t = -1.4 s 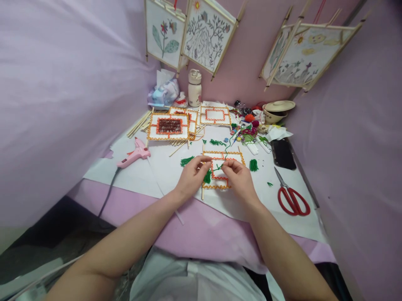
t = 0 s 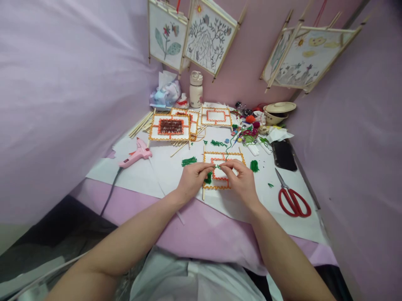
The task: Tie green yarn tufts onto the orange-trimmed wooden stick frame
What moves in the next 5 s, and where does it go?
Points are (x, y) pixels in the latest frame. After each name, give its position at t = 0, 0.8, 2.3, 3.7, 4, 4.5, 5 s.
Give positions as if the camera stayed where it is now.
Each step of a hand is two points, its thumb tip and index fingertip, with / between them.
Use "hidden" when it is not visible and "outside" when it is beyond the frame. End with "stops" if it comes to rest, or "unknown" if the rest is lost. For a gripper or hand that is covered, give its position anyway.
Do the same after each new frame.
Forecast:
short green yarn piece: (217, 166) (218, 168) (217, 170) (225, 141) (224, 140) hidden hidden
left hand: (211, 168)/(216, 166) (216, 169)/(217, 167) (221, 172)/(218, 176) (207, 162)/(210, 163) (201, 159)/(206, 160) (193, 178)/(196, 182) (204, 168)/(206, 170)
right hand: (222, 166)/(220, 169) (223, 165)/(221, 170) (220, 169)/(220, 173) (225, 140)/(225, 144) (226, 138)/(223, 141) (212, 167)/(210, 168) (211, 172)/(209, 168)

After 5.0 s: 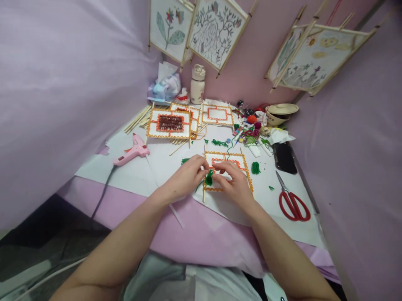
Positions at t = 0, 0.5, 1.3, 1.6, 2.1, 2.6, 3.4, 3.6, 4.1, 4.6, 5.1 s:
short green yarn piece: (210, 170) (220, 168) (217, 169) (218, 170) (218, 171) (218, 169) (222, 167) stops
left hand: (206, 170)/(209, 172) (215, 172)/(215, 171) (220, 170)/(217, 171) (216, 170)/(216, 171) (217, 171)/(217, 174) (217, 171)/(216, 173) (219, 169)/(216, 171) (217, 169)/(216, 171) (219, 172)/(218, 174) (219, 170)/(216, 166) (221, 175)/(222, 170)
right hand: (214, 174)/(212, 170) (226, 167)/(225, 171) (221, 172)/(217, 172) (222, 171)/(220, 173) (221, 170)/(221, 168) (222, 171)/(221, 171) (226, 170)/(225, 171) (223, 172)/(220, 174) (225, 173)/(224, 177) (226, 172)/(225, 174) (226, 172)/(225, 174)

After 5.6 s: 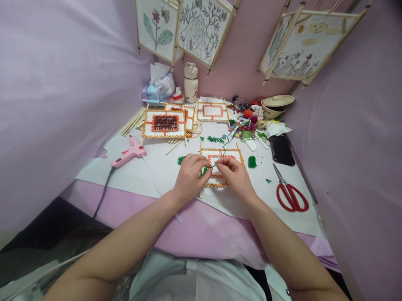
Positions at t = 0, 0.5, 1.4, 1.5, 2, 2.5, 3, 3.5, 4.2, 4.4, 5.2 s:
short green yarn piece: (214, 165) (214, 165) (214, 166) (214, 165) (215, 165) (213, 163) (211, 165) (214, 166) (221, 138) (220, 137) hidden
left hand: (210, 168)/(212, 169) (213, 164)/(214, 169) (214, 168)/(213, 172) (214, 166)/(213, 172) (212, 163)/(214, 168) (211, 164)/(210, 165) (214, 164)/(213, 165) (215, 167)/(217, 171) (201, 160)/(205, 161) (197, 158)/(201, 158) (188, 151)/(192, 151)
right hand: (218, 165)/(217, 165) (217, 163)/(217, 168) (217, 163)/(217, 168) (218, 163)/(217, 167) (220, 161)/(220, 166) (216, 163)/(215, 167) (213, 167)/(213, 170) (216, 166)/(215, 170) (222, 139)/(221, 143) (221, 135)/(219, 138) (196, 184)/(193, 185)

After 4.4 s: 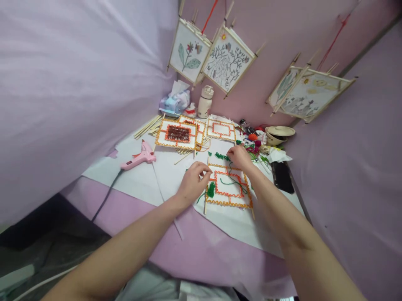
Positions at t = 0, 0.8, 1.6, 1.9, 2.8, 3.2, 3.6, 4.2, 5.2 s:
short green yarn piece: (200, 197) (199, 199) (219, 183) (222, 182) (222, 182) (220, 182) (221, 183) (224, 183) (225, 183)
left hand: (209, 173)/(213, 174) (201, 165)/(205, 165) (217, 184)/(220, 183) (215, 181)/(219, 180) (222, 184)/(222, 183) (220, 180)/(219, 183) (218, 182)/(220, 185) (222, 185)/(224, 186) (222, 184)/(222, 186)
right hand: (229, 153)/(227, 156) (204, 198)/(201, 199) (222, 186)/(220, 187) (225, 185)/(222, 186) (224, 184)/(224, 187) (224, 184)/(221, 187) (224, 184)/(223, 185) (223, 186)/(226, 182) (227, 185)/(225, 188)

